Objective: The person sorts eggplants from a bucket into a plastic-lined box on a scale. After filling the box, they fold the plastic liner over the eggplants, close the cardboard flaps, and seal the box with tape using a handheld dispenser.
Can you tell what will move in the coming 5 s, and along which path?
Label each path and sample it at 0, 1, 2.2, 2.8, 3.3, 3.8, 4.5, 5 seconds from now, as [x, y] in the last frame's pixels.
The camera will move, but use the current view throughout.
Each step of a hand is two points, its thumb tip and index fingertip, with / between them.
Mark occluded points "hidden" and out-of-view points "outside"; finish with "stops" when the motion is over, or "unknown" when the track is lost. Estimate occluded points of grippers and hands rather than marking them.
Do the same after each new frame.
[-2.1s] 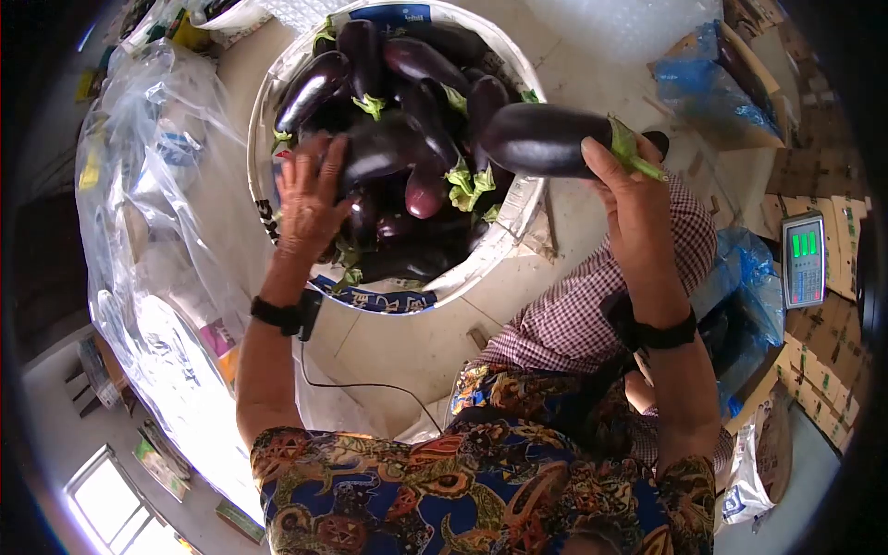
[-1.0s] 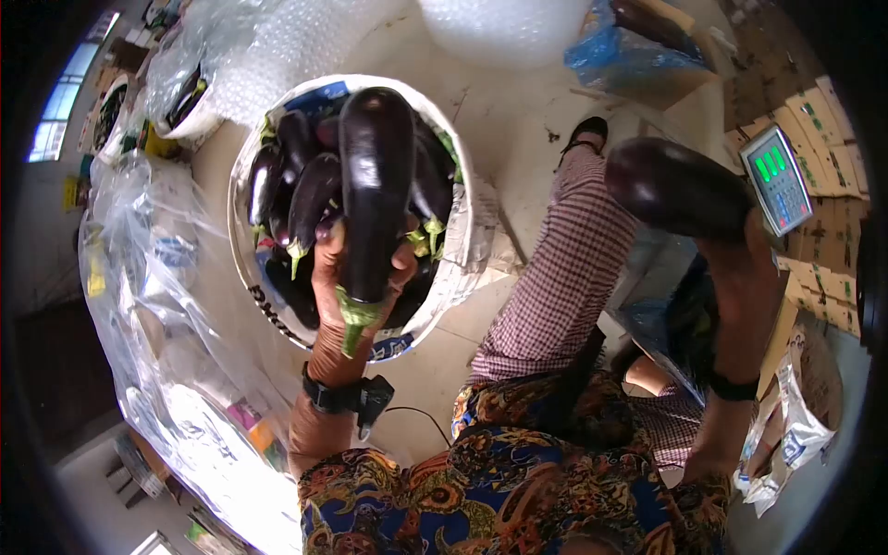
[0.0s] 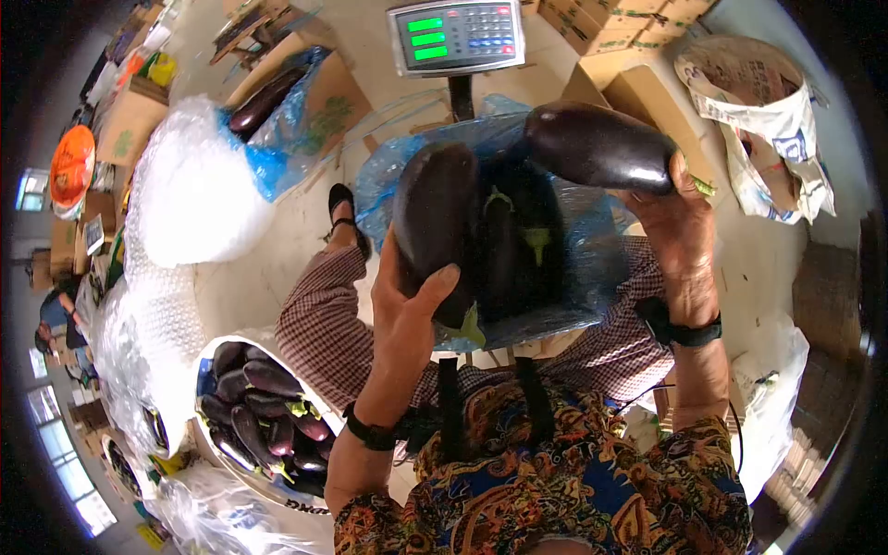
plump dark purple eggplant: [601, 148] [598, 179] [377, 281] [259, 416] [270, 380] stops
long dark eggplant with green stem: [437, 229] [465, 205] [465, 205] [465, 205] [465, 205] [470, 208] [420, 226] [444, 227]
left hand: [450, 270]/[410, 219] [521, 259]/[499, 213] [336, 293]/[373, 259] [262, 418]/[239, 425] [281, 361]/[261, 342] [485, 208]/[473, 165] [407, 204]/[414, 184] [433, 197]/[436, 185]
right hand: [681, 156]/[651, 144] [684, 175]/[639, 154] [493, 282]/[492, 257] [462, 259]/[486, 224] [466, 309]/[493, 298] [489, 182]/[501, 169] [548, 156]/[534, 152] [540, 174]/[530, 167]

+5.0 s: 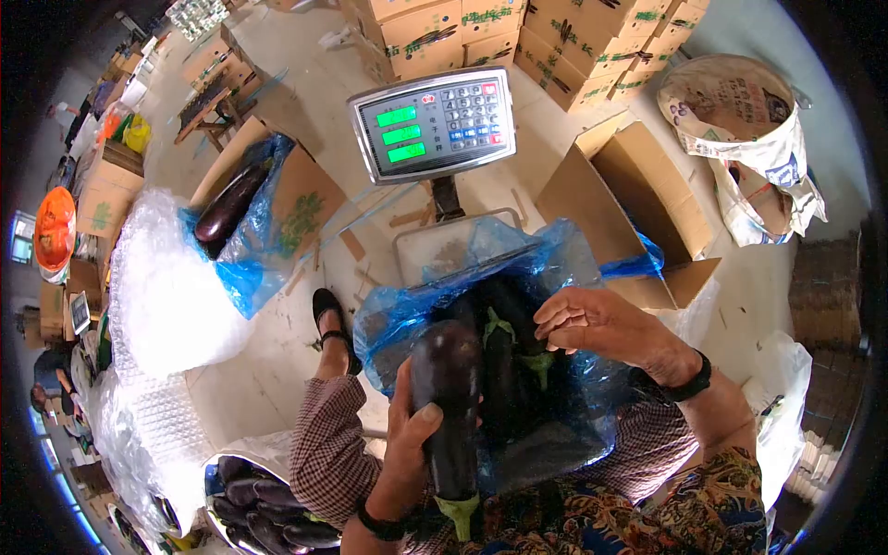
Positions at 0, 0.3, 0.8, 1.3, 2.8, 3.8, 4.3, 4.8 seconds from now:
long dark eggplant with green stem: [448, 407] [452, 412] [284, 543] [293, 523] [345, 543] stops
slender dark eggplant: hidden hidden hidden hidden outside [290, 554] stops
slim dark eggplant with green cap: hidden hidden hidden hidden [267, 533] [267, 533] [262, 513] outside
left hand: [437, 407]/[433, 354] [409, 428]/[405, 356] outside/[249, 527] [306, 531]/[273, 521] outside [302, 535]/[275, 540] [274, 508]/[257, 517] outside
right hand: [553, 342]/[539, 326] [545, 336]/[532, 322] [432, 445]/[431, 423] [512, 388]/[512, 345] outside/[283, 541] outside/[335, 554] outside outside/[298, 552]

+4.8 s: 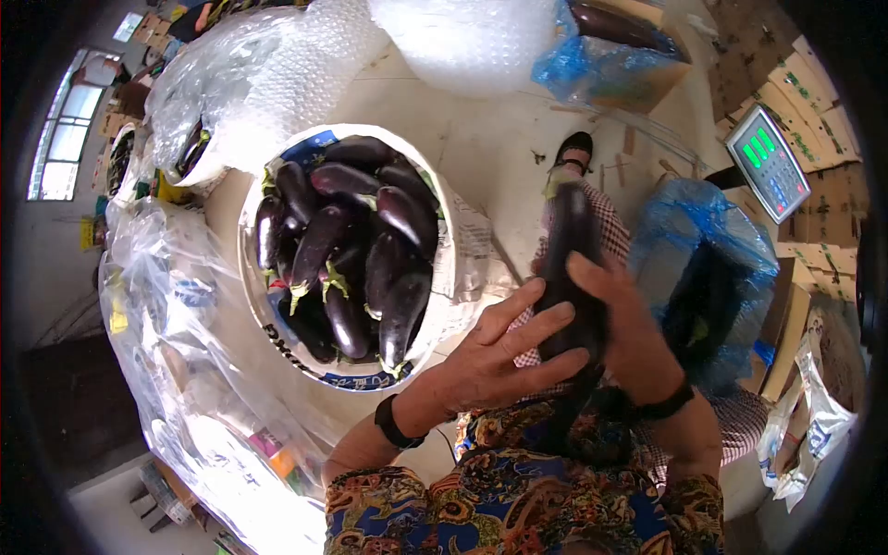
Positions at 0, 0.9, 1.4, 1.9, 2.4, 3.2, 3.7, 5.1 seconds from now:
plump dark purple eggplant: [407, 218] [404, 213] [449, 205] [752, 314] [705, 322] [718, 318] [718, 318] [717, 329]
slim dark eggplant with green cap: [570, 277] [674, 306] [681, 303] [681, 303] [681, 303] [681, 303] [681, 303] [673, 302]
left hand: [533, 357]/[555, 325] [415, 206]/[381, 190] [385, 219]/[374, 150] [777, 312]/[776, 261] [691, 356]/[710, 350] [713, 268]/[716, 255] [705, 273]/[706, 257] [703, 264]/[689, 251]
right hand: [587, 254]/[559, 256] [660, 312]/[659, 314] [701, 315]/[701, 319] [737, 366]/[754, 320] [724, 341]/[734, 320] [729, 336]/[734, 318] [725, 338]/[729, 318] [728, 295]/[726, 286]

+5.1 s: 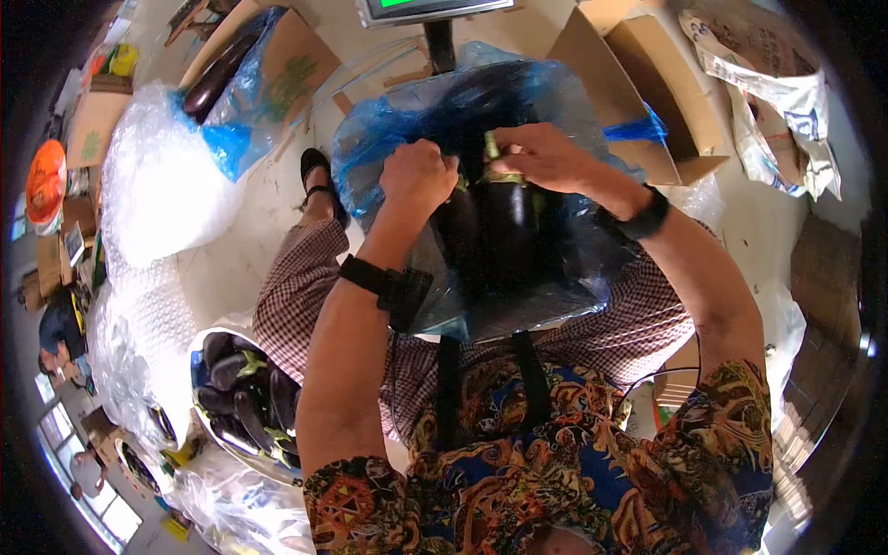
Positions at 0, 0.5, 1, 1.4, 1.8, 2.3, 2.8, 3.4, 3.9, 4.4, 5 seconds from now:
plump dark purple eggplant: [509, 226] [518, 168] [292, 403] [245, 356] stops
long dark eggplant with green stem: [283, 398] [283, 398] [283, 398] [283, 398] [283, 398] [283, 398] [283, 398] [300, 407] [231, 404] stops
slender dark eggplant: hidden [285, 404] [285, 404] [285, 404] [282, 386] [301, 401] stops
long glossy black eggplant: hidden hidden hidden hidden hidden hidden hidden [296, 457] [300, 440] [237, 506] [233, 442]
slim glossy purple eggplant: hidden [308, 450] [308, 450] [308, 450] [308, 450] [308, 450] [249, 441] [239, 383] stops
left hand: [452, 160]/[429, 166] [493, 262]/[425, 163] [245, 424]/[227, 405] [220, 412]/[216, 401] [289, 410]/[266, 401] [245, 436]/[232, 438] [245, 443]/[238, 443] [318, 422]/[278, 426] [313, 440]/[300, 446] [249, 525]/[236, 503] [288, 470]/[227, 445]
right hand: [496, 168]/[493, 154] [499, 102]/[479, 94] [280, 346]/[288, 329] [260, 372]/[273, 357] [273, 357]/[283, 349] [274, 354]/[290, 351] [285, 352]/[304, 348] [297, 347]/[316, 336] [313, 338]/[330, 327] [292, 397]/[301, 385] [211, 401]/[204, 395]

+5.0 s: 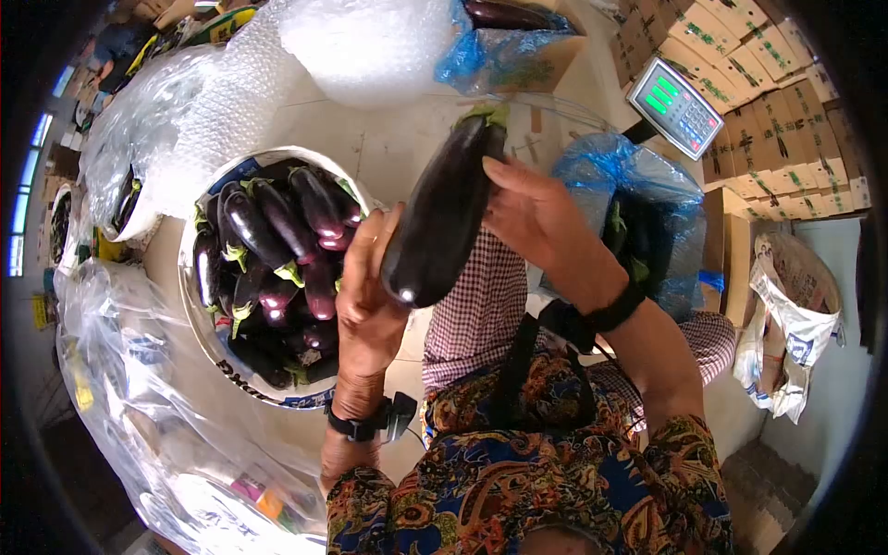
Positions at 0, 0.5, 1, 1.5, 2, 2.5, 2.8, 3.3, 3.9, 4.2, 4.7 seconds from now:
long glossy black eggplant: [444, 211] [583, 184] [628, 271] [629, 267] [629, 267] [629, 267] [629, 267] hidden hidden hidden hidden
dark reddish-purple eggplant: [334, 328] [334, 328] [334, 328] [334, 328] [334, 328] [334, 328] [334, 328] [334, 328] [334, 328] [341, 330] [318, 350]
left hand: [427, 303]/[384, 216] [519, 275]/[509, 217] [602, 239]/[604, 225] [620, 207]/[618, 195] [607, 184]/[596, 159] [601, 185]/[585, 161] [603, 190]/[588, 167] [612, 241]/[610, 216] [306, 365]/[300, 349] [324, 380]/[320, 355] [292, 390]/[289, 369]
right hand: [494, 159]/[461, 150] [607, 158]/[580, 144] [632, 254]/[645, 259] [687, 259]/[690, 260] [711, 255]/[710, 256] [708, 254]/[706, 252] [691, 246]/[689, 248] [635, 222]/[636, 217] [632, 231]/[635, 227] [617, 229]/[620, 220] [620, 240]/[620, 232]

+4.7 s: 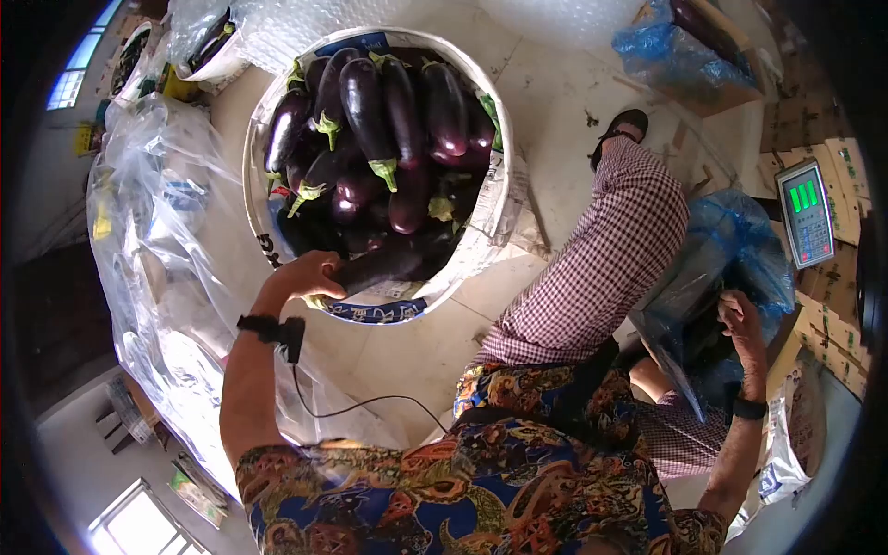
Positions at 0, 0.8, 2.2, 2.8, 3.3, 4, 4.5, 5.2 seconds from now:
long glossy black eggplant: hidden hidden [755, 419] [753, 394] [749, 371] [753, 350] [713, 235] [565, 254]
dark reddish-purple eggplant: [384, 264] [734, 308] [725, 331] [719, 268] [719, 268] [719, 268] [719, 268] hidden
left hand: [340, 298]/[343, 271] [740, 390]/[746, 344] [752, 338]/[770, 341] [757, 376]/[767, 347] [765, 394]/[769, 342] [769, 372]/[779, 316] [759, 244]/[719, 168] [614, 234]/[593, 202]
right hand: [723, 307]/[722, 296] [796, 336]/[784, 309] [803, 402]/[797, 382] [796, 386]/[785, 371] [791, 363]/[784, 352] [789, 358]/[782, 343] [776, 345]/[765, 337] [746, 315]/[734, 310]

